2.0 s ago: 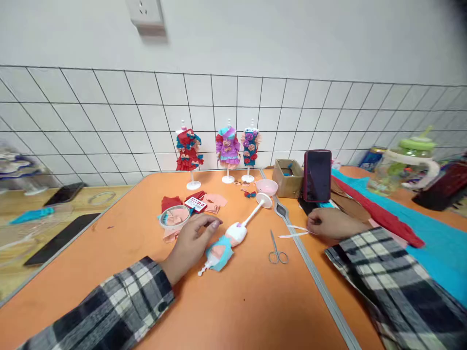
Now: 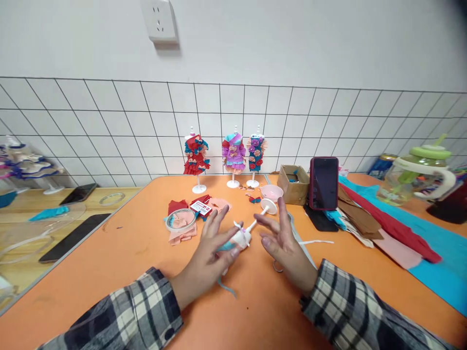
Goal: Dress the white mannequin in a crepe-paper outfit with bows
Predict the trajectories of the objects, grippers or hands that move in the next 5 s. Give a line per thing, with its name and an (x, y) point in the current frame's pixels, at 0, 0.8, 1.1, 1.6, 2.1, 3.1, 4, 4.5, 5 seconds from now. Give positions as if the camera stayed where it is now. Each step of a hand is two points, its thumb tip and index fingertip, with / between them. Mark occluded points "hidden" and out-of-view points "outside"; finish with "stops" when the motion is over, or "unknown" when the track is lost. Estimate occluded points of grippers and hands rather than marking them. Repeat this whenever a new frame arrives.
left hand: (235, 245)/(241, 224) (224, 236)/(224, 209) (227, 243)/(228, 212) (226, 242)/(230, 215) (235, 247)/(239, 256) (225, 240)/(230, 253) (226, 243)/(227, 261) (228, 242)/(231, 256) (224, 239)/(227, 252)
right hand: (263, 236)/(279, 200) (300, 224)/(301, 194) (295, 232)/(294, 203) (296, 218)/(294, 197) (265, 243)/(251, 231) (246, 271)/(228, 241) (247, 272)/(227, 246) (246, 274)/(228, 244) (237, 290)/(228, 243)

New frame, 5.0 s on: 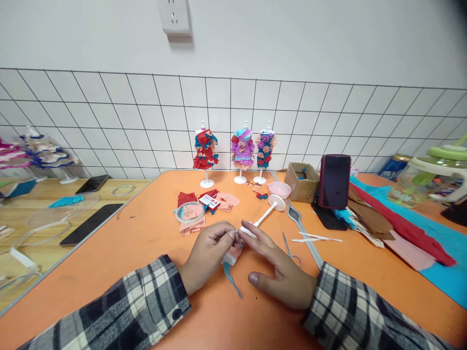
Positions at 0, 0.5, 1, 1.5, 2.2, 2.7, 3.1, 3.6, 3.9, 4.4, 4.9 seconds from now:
left hand: (236, 230)/(238, 244) (234, 231)/(236, 244) (233, 232)/(236, 244) (242, 246)/(245, 258) (235, 249)/(242, 258) (233, 246)/(243, 252) (222, 237)/(224, 236) (236, 246)/(234, 231) (236, 246)/(237, 240) (236, 248)/(242, 248) (236, 247)/(243, 248)
right hand: (248, 279)/(239, 235) (251, 275)/(242, 230) (255, 258)/(263, 210) (263, 230)/(278, 199) (309, 172)/(314, 156) (313, 172)/(317, 149) (257, 239)/(249, 231) (249, 243)/(237, 236) (250, 245)/(235, 239) (251, 247)/(235, 240) (254, 246)/(237, 236)

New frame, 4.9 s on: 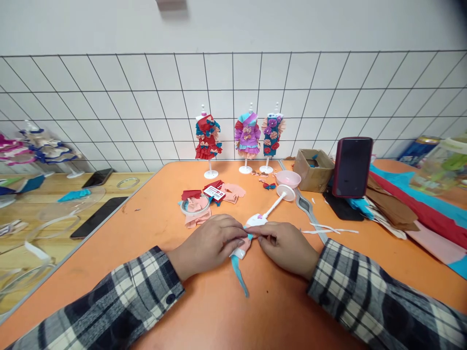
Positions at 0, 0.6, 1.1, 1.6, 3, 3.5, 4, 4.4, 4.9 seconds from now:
light blue crepe-paper strip: (239, 272) (239, 272) (239, 272) (239, 272) (239, 272) (239, 272) (239, 272) (242, 255) (246, 249)
right hand: (263, 238)/(244, 228) (266, 239)/(245, 231) (264, 238)/(250, 233) (264, 245)/(251, 236) (271, 243)/(252, 237) (266, 257)/(253, 251) (243, 315)/(253, 287) (251, 251)/(250, 253) (256, 237)/(256, 241)

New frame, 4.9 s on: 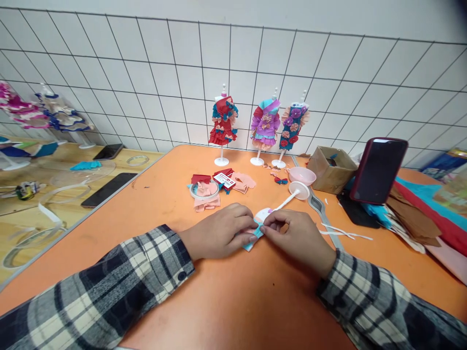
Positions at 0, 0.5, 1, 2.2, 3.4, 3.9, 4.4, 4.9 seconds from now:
white mini mannequin on a stand: (263, 217) (262, 216) (263, 218) (267, 214) (265, 177) (276, 179) (266, 186) (264, 162)
light blue crepe-paper strip: (254, 238) (253, 236) (254, 237) (251, 225) (280, 149) (298, 151) (284, 160) (278, 140)
left hand: (256, 236)/(258, 235) (254, 236)/(257, 232) (254, 234)/(258, 232) (246, 229)/(245, 213) (281, 164)/(287, 145) (296, 185)/(295, 145) (280, 187)/(283, 161) (232, 205)/(239, 194)
right hand: (266, 229)/(265, 232) (264, 224)/(264, 229) (263, 224)/(264, 219) (286, 213)/(270, 207) (242, 212)/(234, 217) (247, 213)/(239, 214) (250, 230)/(239, 225) (255, 191)/(248, 189)

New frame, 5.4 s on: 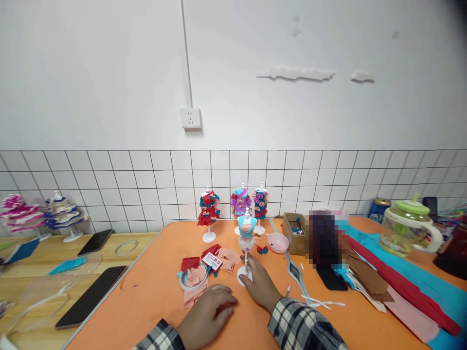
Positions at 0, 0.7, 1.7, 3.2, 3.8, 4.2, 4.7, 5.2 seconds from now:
thin white tape roll: (194, 277) (194, 277) (197, 270) (195, 274) (195, 273) (199, 271) (202, 275) (204, 278)
left hand: (228, 312)/(237, 305) (226, 307)/(233, 303) (184, 284)/(191, 280) (173, 273)/(176, 266) (186, 273)/(191, 266) (200, 305)/(209, 274) (212, 282)/(218, 264) (204, 282)/(208, 264)
right hand: (244, 277)/(242, 253) (288, 261)/(282, 259) (265, 328)/(254, 335) (203, 290)/(194, 290) (206, 296)/(201, 294) (232, 281)/(226, 270) (228, 284)/(224, 285) (234, 292)/(227, 286)

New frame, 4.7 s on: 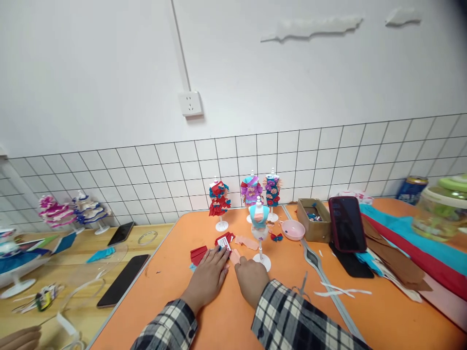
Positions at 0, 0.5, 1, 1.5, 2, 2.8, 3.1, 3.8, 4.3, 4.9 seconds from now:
thin white tape roll: (217, 264) (219, 266) (210, 261) (209, 255) (204, 255) (201, 252) (207, 261) stops
peach-pink crepe-paper sheet: (212, 273) (212, 273) (212, 273) (210, 269) (221, 252) (208, 332) (208, 332) (218, 297) (219, 308) (251, 317)
left hand: (228, 268)/(232, 251) (220, 269)/(222, 251) (209, 275)/(212, 273) (203, 264)/(205, 261) (200, 262)/(202, 260) (198, 258)/(201, 256) (206, 272)/(208, 272) (229, 300)/(231, 299) (223, 318)/(226, 316) (221, 346)/(228, 339)
right hand: (243, 270)/(240, 271) (250, 278)/(242, 271) (243, 280)/(241, 277) (219, 283)/(219, 272) (242, 259)/(238, 256) (230, 265)/(224, 266) (221, 271)/(218, 273) (231, 295)/(226, 268) (242, 286)/(246, 270) (292, 263)/(293, 253)

